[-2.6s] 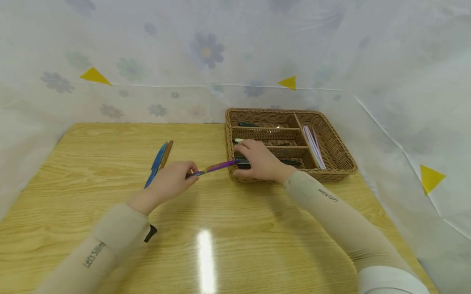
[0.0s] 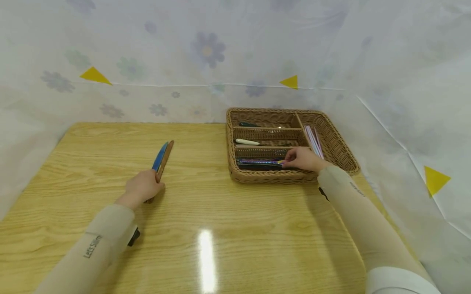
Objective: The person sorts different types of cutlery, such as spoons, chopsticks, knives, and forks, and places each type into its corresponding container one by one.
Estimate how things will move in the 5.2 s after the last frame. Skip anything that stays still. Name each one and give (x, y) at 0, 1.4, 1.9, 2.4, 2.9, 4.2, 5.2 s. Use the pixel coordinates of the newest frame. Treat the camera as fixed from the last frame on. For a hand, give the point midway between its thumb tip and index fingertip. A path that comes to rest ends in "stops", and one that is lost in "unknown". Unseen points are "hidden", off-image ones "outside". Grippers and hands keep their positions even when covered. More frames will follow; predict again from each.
copper knife: (161, 170) (167, 172) (171, 168) (179, 163) (207, 167) (255, 157) (269, 161)
left hand: (163, 187) (166, 191) (165, 177) (166, 175) (188, 178) (155, 186) (151, 186)
right hand: (286, 166) (287, 160) (283, 157) (267, 151) (235, 159) (277, 161) (288, 163)

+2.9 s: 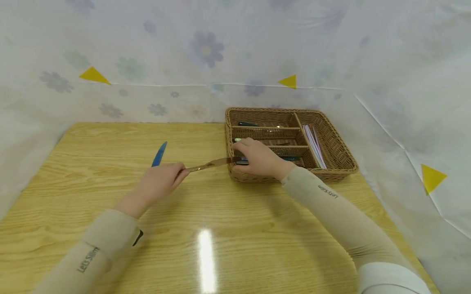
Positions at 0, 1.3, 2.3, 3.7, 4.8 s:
copper knife: (206, 166) (254, 156) (268, 160) (266, 164) (266, 164)
blue knife: (156, 163) (156, 163) (154, 168) (169, 176) (210, 162)
left hand: (187, 177) (154, 185) (150, 186) (164, 187) (201, 166)
right hand: (234, 158) (276, 160) (287, 162) (283, 154) (235, 155)

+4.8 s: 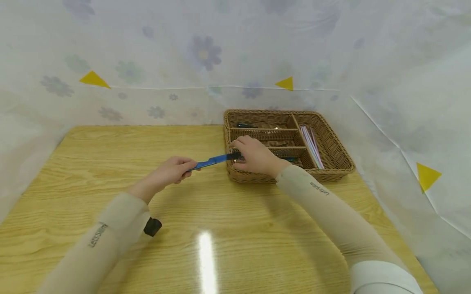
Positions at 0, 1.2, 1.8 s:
blue knife: (208, 163) (262, 159) hidden
right hand: (233, 156) (278, 162) unknown

